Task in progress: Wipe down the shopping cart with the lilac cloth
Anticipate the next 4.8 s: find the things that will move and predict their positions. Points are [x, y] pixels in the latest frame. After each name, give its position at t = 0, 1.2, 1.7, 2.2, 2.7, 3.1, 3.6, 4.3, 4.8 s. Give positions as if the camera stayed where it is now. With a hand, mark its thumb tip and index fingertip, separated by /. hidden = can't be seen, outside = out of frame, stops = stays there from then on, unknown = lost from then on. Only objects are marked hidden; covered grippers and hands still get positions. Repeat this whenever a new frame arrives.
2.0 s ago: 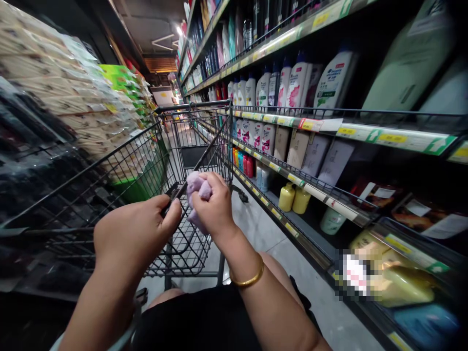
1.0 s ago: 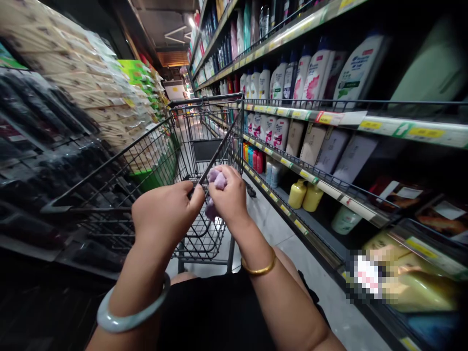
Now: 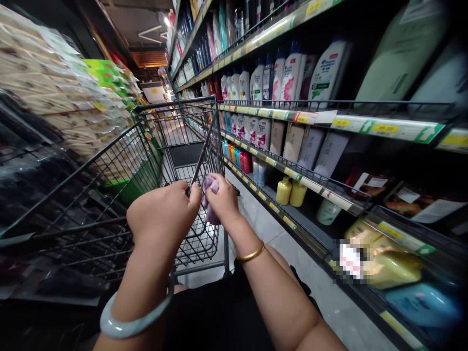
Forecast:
lilac cloth: [210, 193] [220, 183] [222, 186] [221, 194] [225, 192] [225, 195] stops
black wire shopping cart: [162, 180] [166, 174] [170, 172] [169, 172] [171, 171] [172, 172] [169, 179] [169, 177] [171, 176]
left hand: [193, 185]/[184, 205] [206, 172]/[199, 185] [209, 171]/[201, 182] [208, 171]/[201, 183] [209, 170]/[202, 182] stops
right hand: [208, 189]/[205, 178] [218, 174]/[214, 166] [220, 176]/[220, 171] [221, 182]/[222, 178] stops

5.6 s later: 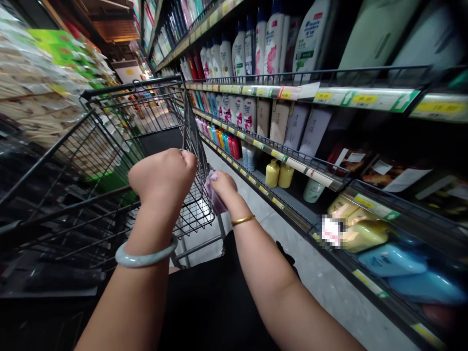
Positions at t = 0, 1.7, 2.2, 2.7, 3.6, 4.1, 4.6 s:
lilac cloth: [214, 191] [206, 176] [206, 172] [205, 168] [213, 163] [209, 164] [219, 176]
left hand: [182, 152]/[179, 166] [182, 152]/[178, 165] [183, 153]/[178, 165] [184, 151]/[180, 164] [196, 146]/[189, 159] [195, 166]/[177, 171] [208, 154]/[189, 163]
right hand: [209, 177]/[208, 176] [201, 160]/[203, 161] unknown

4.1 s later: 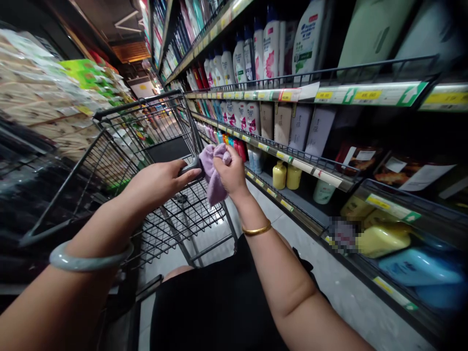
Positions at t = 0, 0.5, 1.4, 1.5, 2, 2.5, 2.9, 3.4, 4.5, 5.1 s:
lilac cloth: [213, 171] [224, 181] [229, 174] [230, 184] [232, 185] [233, 181] [224, 180] [222, 176] [226, 172] [212, 172]
left hand: [199, 173]/[184, 178] [211, 162]/[195, 170] [221, 152]/[205, 161] [222, 152]/[205, 161] [225, 150]/[207, 159] [226, 147]/[211, 157] [207, 156]/[193, 166] [191, 166]/[174, 185] [198, 161]/[184, 179] [196, 161]/[182, 178]
right hand: [215, 160]/[215, 157] [224, 170]/[223, 167] [231, 161]/[230, 154] [229, 168]/[230, 165] [232, 170]/[232, 170] [233, 170]/[234, 166] [227, 166]/[226, 159] [227, 167]/[226, 160] [230, 164]/[232, 158] [214, 165]/[215, 159]

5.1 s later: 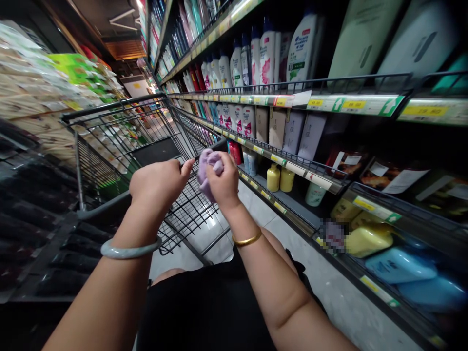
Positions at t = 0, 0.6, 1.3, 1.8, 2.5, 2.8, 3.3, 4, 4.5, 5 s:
lilac cloth: [208, 172] [209, 175] [220, 179] [220, 177] [216, 173] [219, 172] [194, 173] [194, 179] [182, 203] [185, 203]
black wire shopping cart: [151, 166] [150, 167] [149, 165] [151, 164] [157, 160] [159, 160] [154, 163] stops
left hand: [193, 161]/[178, 177] [193, 161]/[178, 179] [192, 161]/[177, 179] [200, 157]/[184, 173] [189, 173]/[172, 182] [173, 174]/[161, 192] [175, 174]/[154, 194] [163, 172]/[158, 190] stops
right hand: [211, 165]/[211, 159] [216, 165]/[217, 159] [223, 169]/[224, 165] [224, 169]/[226, 163] [220, 164]/[221, 158] [220, 165]/[222, 160] [190, 172]/[193, 167] [198, 171]/[197, 164] [166, 191]/[168, 187] [172, 186]/[173, 181]

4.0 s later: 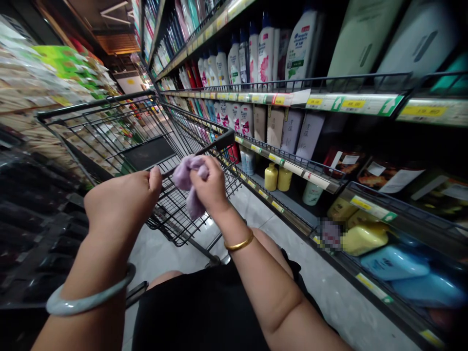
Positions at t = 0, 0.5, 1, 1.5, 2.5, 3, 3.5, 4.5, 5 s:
lilac cloth: [190, 179] [178, 204] [181, 204] [186, 209] [197, 176] [205, 173] [195, 180] [189, 187] [189, 186]
right hand: [194, 171]/[193, 164] [161, 192]/[163, 187] [167, 187]/[168, 182] [174, 191]/[172, 189] [198, 174]/[199, 169] [204, 173]/[204, 167] [198, 176]/[199, 171] [190, 180]/[192, 173] [185, 182]/[187, 175]

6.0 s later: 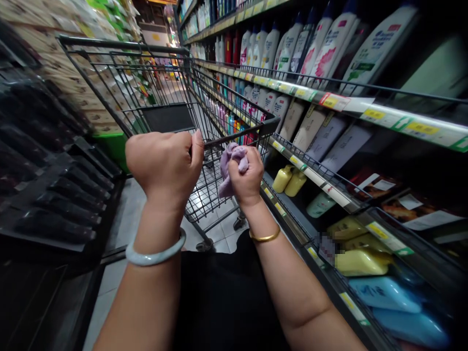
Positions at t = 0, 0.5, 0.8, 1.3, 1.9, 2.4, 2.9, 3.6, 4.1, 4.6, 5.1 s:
lilac cloth: [232, 165] [219, 167] [218, 170] [237, 164] [211, 182] [210, 184] [205, 189] [235, 169] [236, 170] [220, 181] [220, 182]
black wire shopping cart: [179, 129] [170, 126] [175, 124] [179, 125] [183, 128] [187, 129] [189, 129] [183, 129] [179, 131] stops
left hand: [197, 135]/[193, 155] [164, 131]/[185, 147] [169, 131]/[188, 147] [184, 135]/[188, 155] [187, 137]/[186, 153] [185, 136]/[185, 155] [186, 133]/[184, 155] [187, 139]/[188, 156] [187, 136]/[185, 155] stops
right hand: [234, 159]/[235, 156] [215, 169]/[215, 161] [215, 172]/[216, 163] [238, 160]/[238, 156] [208, 186]/[205, 177] [206, 187]/[201, 168] [202, 191]/[194, 183] [239, 162]/[236, 157] [237, 168]/[235, 163] [214, 183]/[212, 174] [217, 182]/[214, 176]

